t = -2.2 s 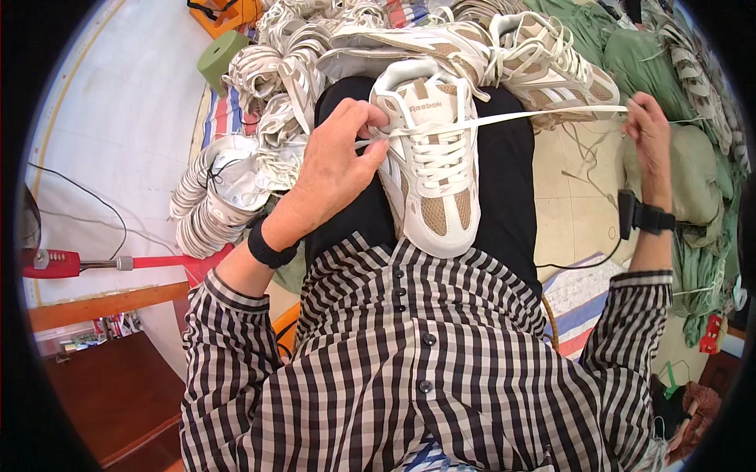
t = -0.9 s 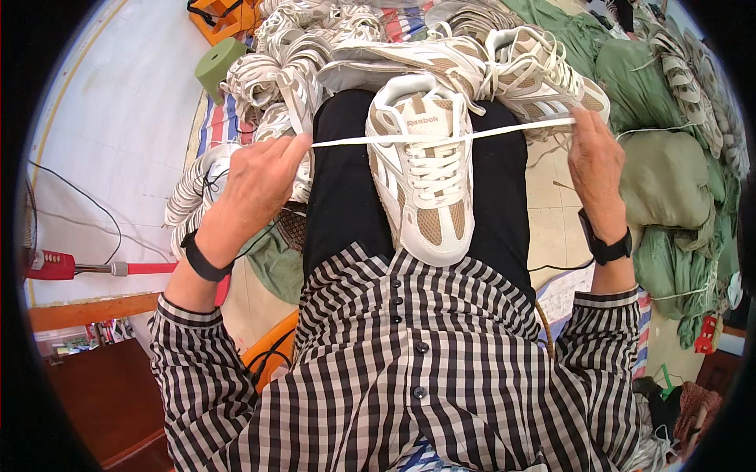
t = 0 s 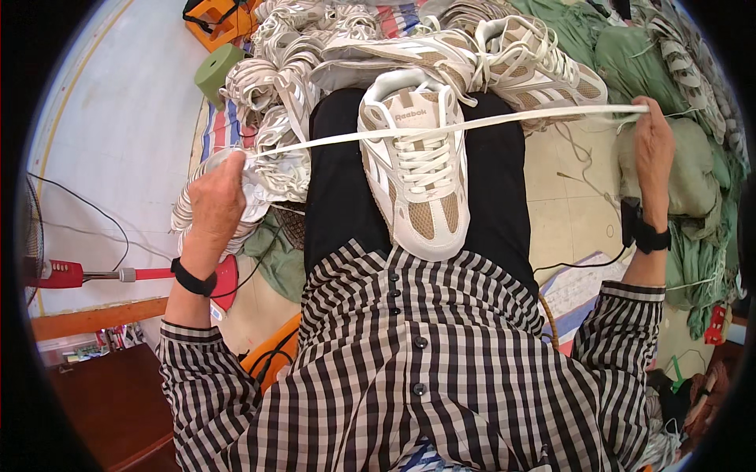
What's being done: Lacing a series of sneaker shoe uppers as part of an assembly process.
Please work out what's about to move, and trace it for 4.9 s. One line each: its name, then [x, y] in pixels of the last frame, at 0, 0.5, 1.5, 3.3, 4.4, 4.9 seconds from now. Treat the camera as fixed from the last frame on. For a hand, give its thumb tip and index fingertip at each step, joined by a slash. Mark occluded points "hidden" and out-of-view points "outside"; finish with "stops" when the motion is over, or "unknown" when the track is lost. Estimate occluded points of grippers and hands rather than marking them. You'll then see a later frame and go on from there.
flat white shoelace: [419, 135] [425, 137] [426, 140] [425, 143] [426, 144] [430, 148]
left hand: [233, 172]/[241, 162] [201, 195]/[203, 191] [209, 219]/[210, 216] [380, 142]/[386, 129] [384, 139]/[398, 116] [382, 141]/[393, 132]
right hand: [646, 109]/[637, 98] [665, 183]/[659, 176] [504, 143]/[499, 131] [473, 124]/[466, 115] [472, 122]/[450, 104] [472, 123]/[467, 117]

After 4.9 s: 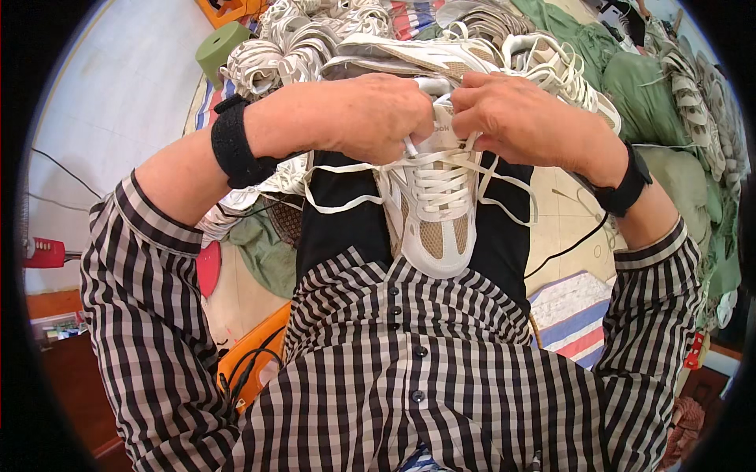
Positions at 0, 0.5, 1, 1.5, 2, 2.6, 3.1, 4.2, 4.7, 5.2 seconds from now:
white and tan laced sneaker upper: [435, 183] [433, 183] [444, 199] [434, 211] [432, 175] stops
flat white shoelace: [439, 162] [437, 166] [443, 196] [446, 191] [438, 155] [441, 148] stops
left hand: [391, 149]/[402, 140] [413, 144]/[403, 137] [471, 339]/[490, 329] [637, 142]/[635, 113] [360, 158]/[359, 153] [341, 176]/[341, 180] [256, 183]/[260, 196] [339, 189]/[347, 160] [415, 186]/[403, 185] [408, 179]/[408, 172]
right hand: [485, 140]/[481, 134] [458, 129]/[464, 132] [366, 134]/[373, 128] [481, 121]/[473, 119] [496, 179]/[496, 171] [542, 142]/[535, 136] [495, 157]/[497, 161] [506, 134]/[508, 126] [470, 140]/[472, 130] [576, 127]/[575, 130]

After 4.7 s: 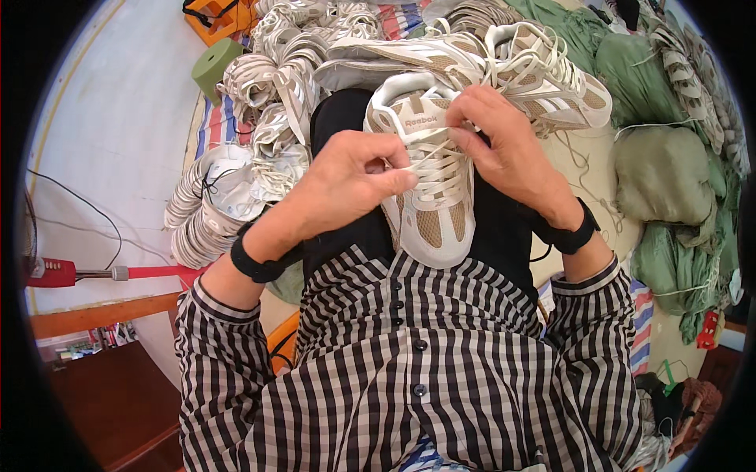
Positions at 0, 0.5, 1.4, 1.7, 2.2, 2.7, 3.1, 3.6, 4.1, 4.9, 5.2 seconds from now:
left hand: [408, 180]/[396, 180] [401, 174]/[400, 167] [357, 158]/[359, 133] [346, 152]/[347, 133] [290, 153]/[292, 141] [236, 178]/[234, 177] [223, 184]/[222, 185] [212, 195]/[212, 197] [239, 177]/[244, 174] [385, 134]/[384, 129] [389, 145]/[388, 141]
right hand: [458, 130]/[459, 121] [563, 108]/[564, 111] [499, 160]/[496, 130] [512, 130]/[508, 117] [613, 120]/[611, 110] [626, 159]/[625, 161] [621, 172]/[618, 169] [614, 186]/[612, 180] [525, 136]/[522, 123] [460, 120]/[461, 114] [466, 120]/[464, 114]

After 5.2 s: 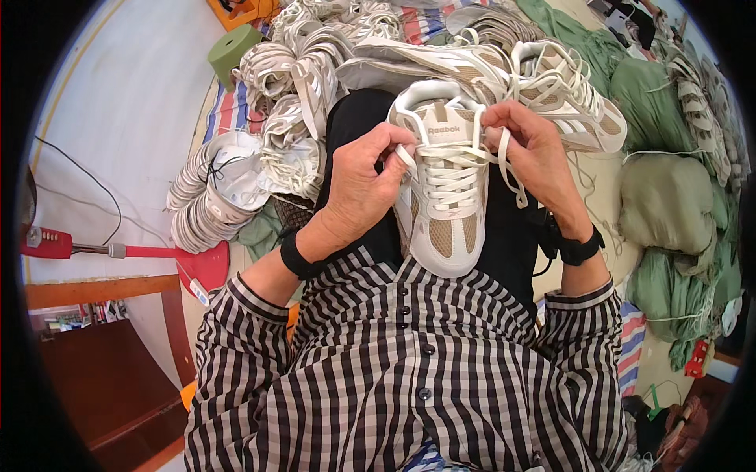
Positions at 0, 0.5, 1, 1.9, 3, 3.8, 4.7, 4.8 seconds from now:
flat white shoelace: [449, 155] [446, 153] [447, 154] [447, 158] [461, 170] [455, 153] [449, 144] [449, 144]
left hand: [408, 151]/[408, 146] [401, 145]/[403, 138] [394, 144]/[393, 137] [411, 139]/[407, 133] [566, 304]/[590, 290] [430, 134]/[427, 127] [310, 139]/[305, 155] [293, 141]/[291, 158]
right hand: [486, 134]/[485, 127] [486, 134]/[483, 124] [511, 137]/[505, 123] [484, 138]/[478, 126] [380, 116]/[383, 108] [515, 163]/[516, 161] [499, 137]/[501, 137] [494, 137]/[497, 142]

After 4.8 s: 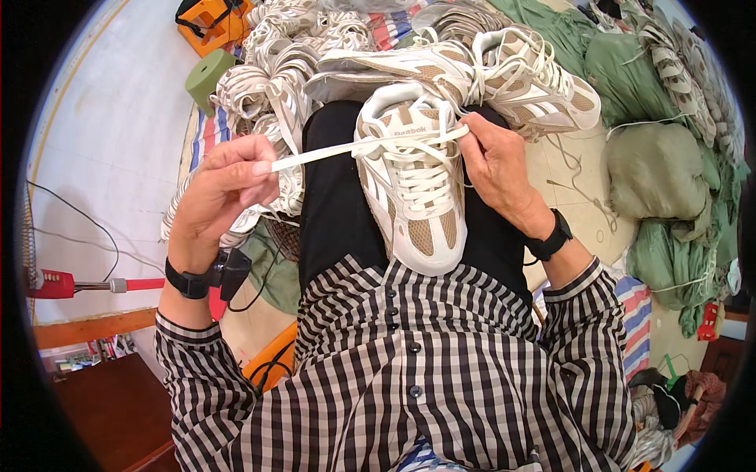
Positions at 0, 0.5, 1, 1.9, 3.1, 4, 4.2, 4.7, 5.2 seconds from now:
white and tan laced sneaker upper: [416, 178] [420, 179] [421, 179] [422, 178] [417, 179] [417, 180] [417, 179] [416, 177] [419, 156]
flat white shoelace: [417, 144] [421, 145] [424, 153] [425, 142] [415, 141] [416, 143] [418, 142] [418, 142] [414, 106]
white and tan laced sneaker upper: [403, 65] [403, 65] [403, 65] [403, 65] [403, 65] [403, 65] [403, 65] [403, 65] [415, 45]
left hand: [266, 162]/[266, 178] [310, 158]/[315, 138] [379, 158]/[384, 151] [379, 162]/[384, 153] [357, 147]/[357, 148] [315, 153]/[321, 147] [310, 137]/[318, 123] [321, 90]/[312, 43] [342, 32]/[345, 18]
right hand: [464, 131]/[468, 135] [461, 140]/[468, 147] [455, 174]/[462, 168] [554, 90]/[554, 88] [459, 122]/[460, 113] [455, 136]/[459, 127] [467, 144]/[470, 129] [473, 244]/[460, 194] [487, 195]/[475, 161]

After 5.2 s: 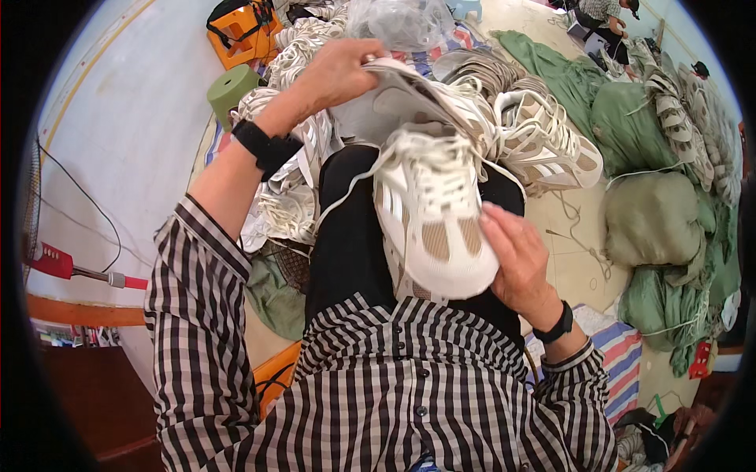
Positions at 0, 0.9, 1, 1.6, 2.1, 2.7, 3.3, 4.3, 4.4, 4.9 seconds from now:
white and tan laced sneaker upper: [433, 206] [374, 121] [371, 124] [421, 164] [419, 131] [419, 131] [419, 131] [419, 131] [419, 131] hidden
flat white shoelace: [435, 159] [507, 181] [504, 179] hidden hidden hidden hidden hidden hidden hidden
white and tan laced sneaker upper: [439, 99] [446, 118] [443, 119] [438, 126] [438, 118] [444, 111] [444, 111] [444, 111] [444, 111] hidden
stack of unlaced sneaker uppers: [408, 289] [408, 289] [408, 289] [408, 289] [417, 225] [419, 223] [404, 208] [374, 193] [378, 195] [381, 227]
left hand: [375, 78]/[379, 64] [354, 124]/[394, 76] [352, 129]/[393, 79] [380, 178]/[404, 110] [366, 106]/[384, 85] [415, 153]/[413, 158] [391, 141]/[412, 140] [372, 124]/[382, 121] [367, 124]/[378, 122] [340, 94]/[359, 95]
right hand: [494, 247]/[487, 217] [368, 149]/[380, 144] [366, 157]/[378, 150] [442, 181]/[439, 172] [441, 194]/[442, 167] [437, 185]/[445, 161] [468, 199]/[464, 184] [414, 231]/[412, 231] [422, 225]/[417, 229] [477, 206]/[458, 214]

